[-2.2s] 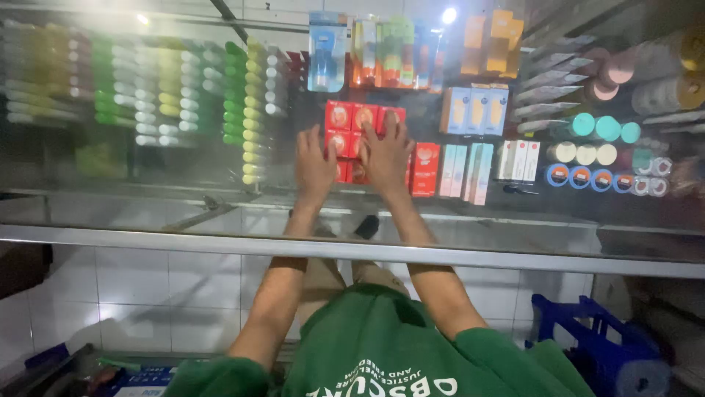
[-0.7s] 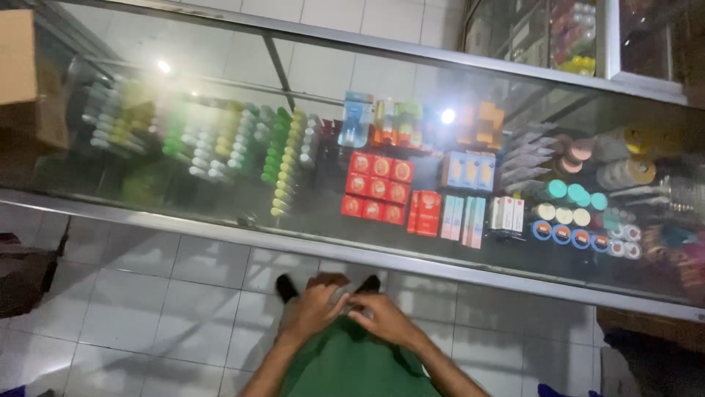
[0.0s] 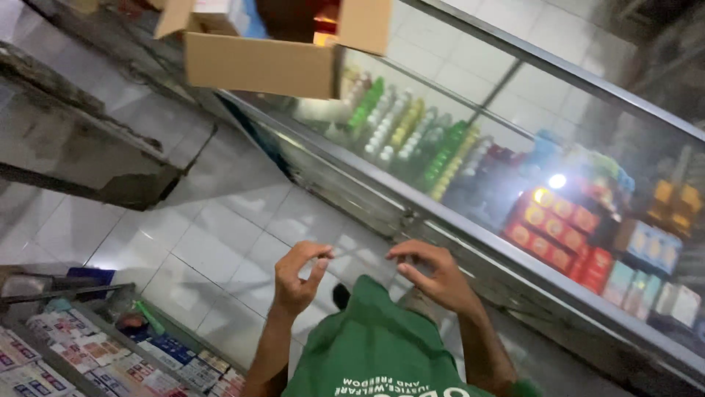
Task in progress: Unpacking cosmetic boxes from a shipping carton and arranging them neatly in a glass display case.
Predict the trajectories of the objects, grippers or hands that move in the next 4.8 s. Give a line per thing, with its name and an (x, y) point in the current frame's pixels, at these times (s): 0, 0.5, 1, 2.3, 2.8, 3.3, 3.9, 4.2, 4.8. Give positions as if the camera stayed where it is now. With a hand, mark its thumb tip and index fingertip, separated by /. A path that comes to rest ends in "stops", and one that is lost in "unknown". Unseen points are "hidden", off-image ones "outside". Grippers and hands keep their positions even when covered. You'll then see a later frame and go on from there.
red pearl cream box: (325, 37) (325, 37) (325, 37) hidden outside (306, 56) (416, 260) (465, 336) (528, 291)
left hand: (326, 258)/(333, 251) (240, 150)/(252, 142) outside outside outside (269, 11)/(305, 0) (390, 266)/(426, 237) (453, 332)/(460, 318) (523, 289)/(512, 288)
right hand: (400, 267)/(390, 255) (328, 151)/(318, 142) (273, 7)/outside (289, 26)/(276, 17) outside (282, 66)/outside (404, 275)/(446, 244) (467, 354)/(499, 335) (536, 303)/(549, 299)

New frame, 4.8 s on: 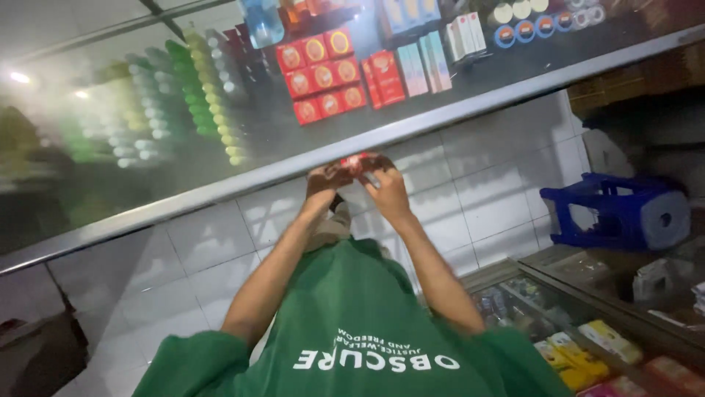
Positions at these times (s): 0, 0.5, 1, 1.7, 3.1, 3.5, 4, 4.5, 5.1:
red pearl cream box: (354, 163) (355, 107) (354, 103) (356, 99) (354, 93) (358, 97) stops
left hand: (350, 164)/(348, 166) (348, 121)/(341, 119) (348, 114)/(341, 111) (349, 106)/(342, 102) (346, 99)/(345, 99) (353, 142)/(349, 135) (280, 208)/(278, 209) outside/(47, 383) outside
right hand: (355, 177)/(360, 165) (369, 115)/(371, 110) (356, 116)/(356, 106) (355, 112)/(355, 100) (354, 104)/(353, 97) (362, 149)/(369, 148) (311, 220)/(297, 213) (117, 328)/(78, 322) outside

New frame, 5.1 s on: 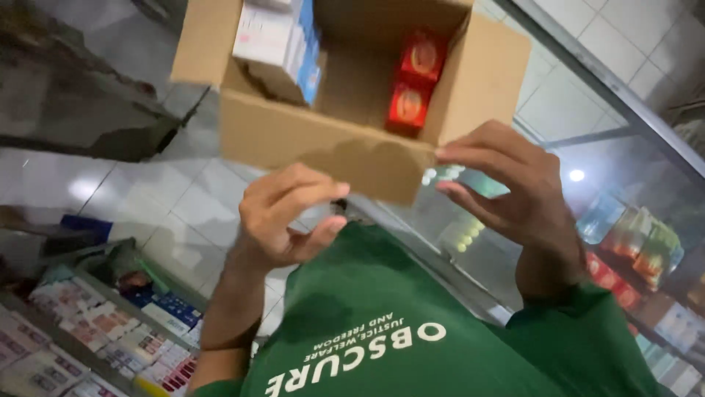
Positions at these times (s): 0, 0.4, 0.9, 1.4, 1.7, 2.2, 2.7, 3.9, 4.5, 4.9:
red pearl cream box: (423, 57) outside outside outside outside (406, 237) outside (606, 322) (647, 328) (649, 327)
left hand: (348, 222)/(349, 190) (352, 54)/(356, 5) (333, 38)/outside outside (311, 21)/(374, 2) (371, 203)/(426, 149) outside/(481, 373) (579, 308)/(573, 296) (601, 307)/(594, 302) (603, 303)/(595, 299)
right hand: (438, 183)/(436, 156) (408, 56)/(385, 33) (382, 56)/(386, 44) (348, 3)/(351, 8) (346, 107)/(340, 118) (394, 263)/(468, 206) outside (626, 348)/(645, 344) (625, 333)/(638, 331) (633, 329)/(644, 328)

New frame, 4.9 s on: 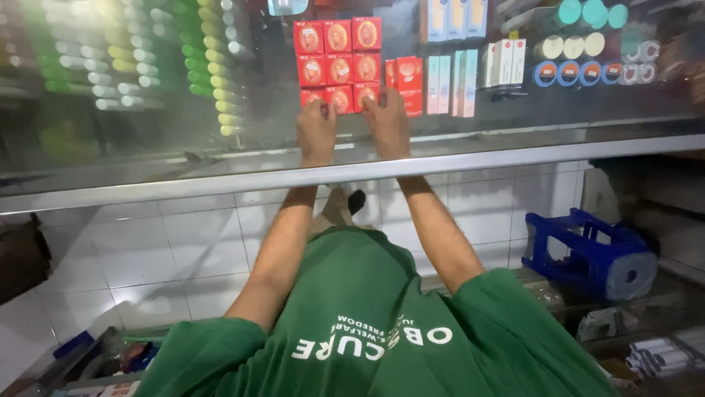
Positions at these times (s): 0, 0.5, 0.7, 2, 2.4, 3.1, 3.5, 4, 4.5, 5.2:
red pearl cream box: (339, 99) (341, 99) (341, 97) (334, 101) (335, 101) (329, 113) stops
left hand: (330, 104)/(326, 106) (331, 102)/(326, 104) (333, 101)/(328, 104) (352, 117)/(351, 102) (351, 119)/(351, 102) (340, 122)/(342, 117) (319, 187)/(315, 185) (151, 313)/(148, 307) outside outside
right hand: (362, 107)/(373, 95) (365, 94)/(378, 91) (364, 98)/(380, 92) (358, 41)/(351, 15) (354, 38)/(350, 16) (354, 134)/(346, 131) (338, 221)/(326, 212) (161, 291)/(140, 283) outside outside

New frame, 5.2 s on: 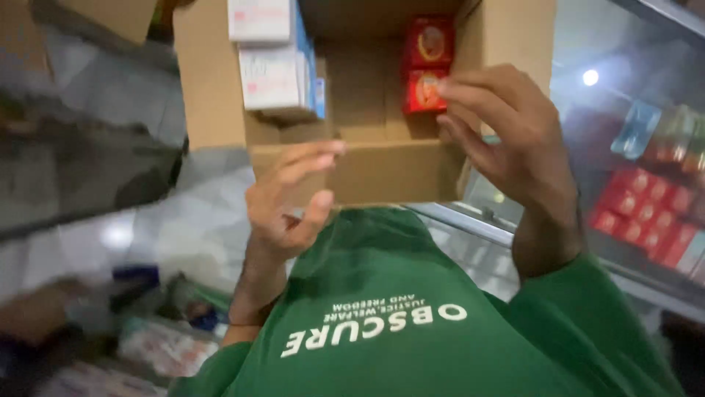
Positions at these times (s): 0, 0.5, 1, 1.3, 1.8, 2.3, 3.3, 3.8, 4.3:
red pearl cream box: (430, 43) (401, 42) (377, 42) (365, 41) (376, 86) (417, 112) (526, 249) (616, 365) (622, 365)
left hand: (331, 195)/(330, 161) (299, 115)/(304, 56) (298, 100)/(297, 49) (308, 93)/(299, 48) (328, 98)/(362, 60) (384, 118)/(401, 70) (509, 297)/(491, 199) (592, 392)/(591, 321) (593, 357)/(595, 325)
right hand: (441, 123)/(441, 89) (366, 73)/(358, 64) (358, 67)/(356, 57) (370, 119)/(351, 76) (401, 143)/(351, 132) (418, 152)/(457, 58) (522, 275)/(562, 223) (599, 380)/(633, 345) (620, 383)/(639, 363)

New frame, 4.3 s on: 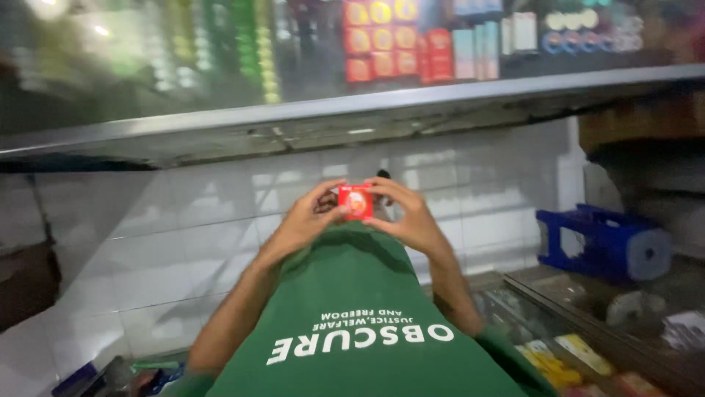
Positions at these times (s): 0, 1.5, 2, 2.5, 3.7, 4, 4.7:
red pearl cream box: (355, 203) (360, 45) (359, 45) (359, 47) (367, 37) stops
left hand: (346, 211)/(344, 179) (348, 66)/(340, 65) (348, 59)/(339, 65) (349, 62)/(336, 64) (358, 51)/(343, 37) stops
right hand: (364, 221)/(366, 191) (376, 58)/(367, 36) (371, 56)/(358, 34) (371, 59)/(357, 39) (396, 51)/(398, 42) stops

